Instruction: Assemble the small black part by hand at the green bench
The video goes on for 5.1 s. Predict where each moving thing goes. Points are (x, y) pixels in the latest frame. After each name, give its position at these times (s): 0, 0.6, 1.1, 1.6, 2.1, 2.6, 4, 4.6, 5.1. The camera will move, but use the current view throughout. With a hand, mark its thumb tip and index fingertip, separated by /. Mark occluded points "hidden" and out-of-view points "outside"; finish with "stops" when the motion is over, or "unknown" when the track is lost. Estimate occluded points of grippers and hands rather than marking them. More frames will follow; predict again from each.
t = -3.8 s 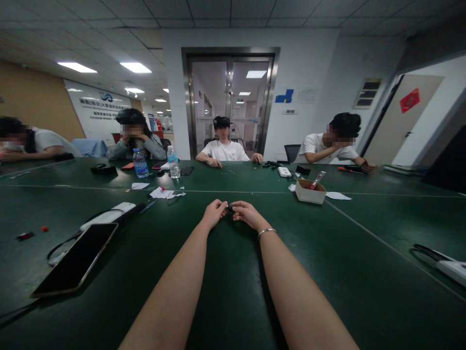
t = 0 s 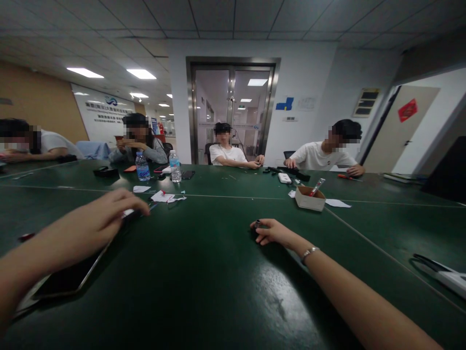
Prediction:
small black plastic part: (257, 226) (240, 218) (228, 213) stops
left hand: (150, 214)/(164, 210) (240, 209)/(242, 208) (234, 213)/(234, 212) (233, 209)/(233, 215) (232, 208)/(232, 215) (235, 210)/(234, 213) (235, 214)/(234, 209) (236, 213)/(234, 208) (233, 209)/(233, 209)
right hand: (261, 231)/(259, 228) (234, 214)/(234, 212) (239, 215)/(239, 210) (239, 214)/(240, 209) (239, 216)/(239, 209) (239, 215)/(239, 209) (239, 209)/(239, 211) stops

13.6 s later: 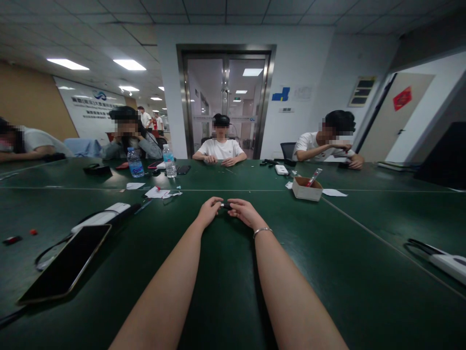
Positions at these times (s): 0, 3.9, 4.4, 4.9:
small black plastic part: (226, 206) (226, 216) (227, 209) (225, 207)
left hand: (228, 204)/(230, 202) (235, 213)/(235, 212) (234, 212)/(234, 207) (233, 209)/(228, 205)

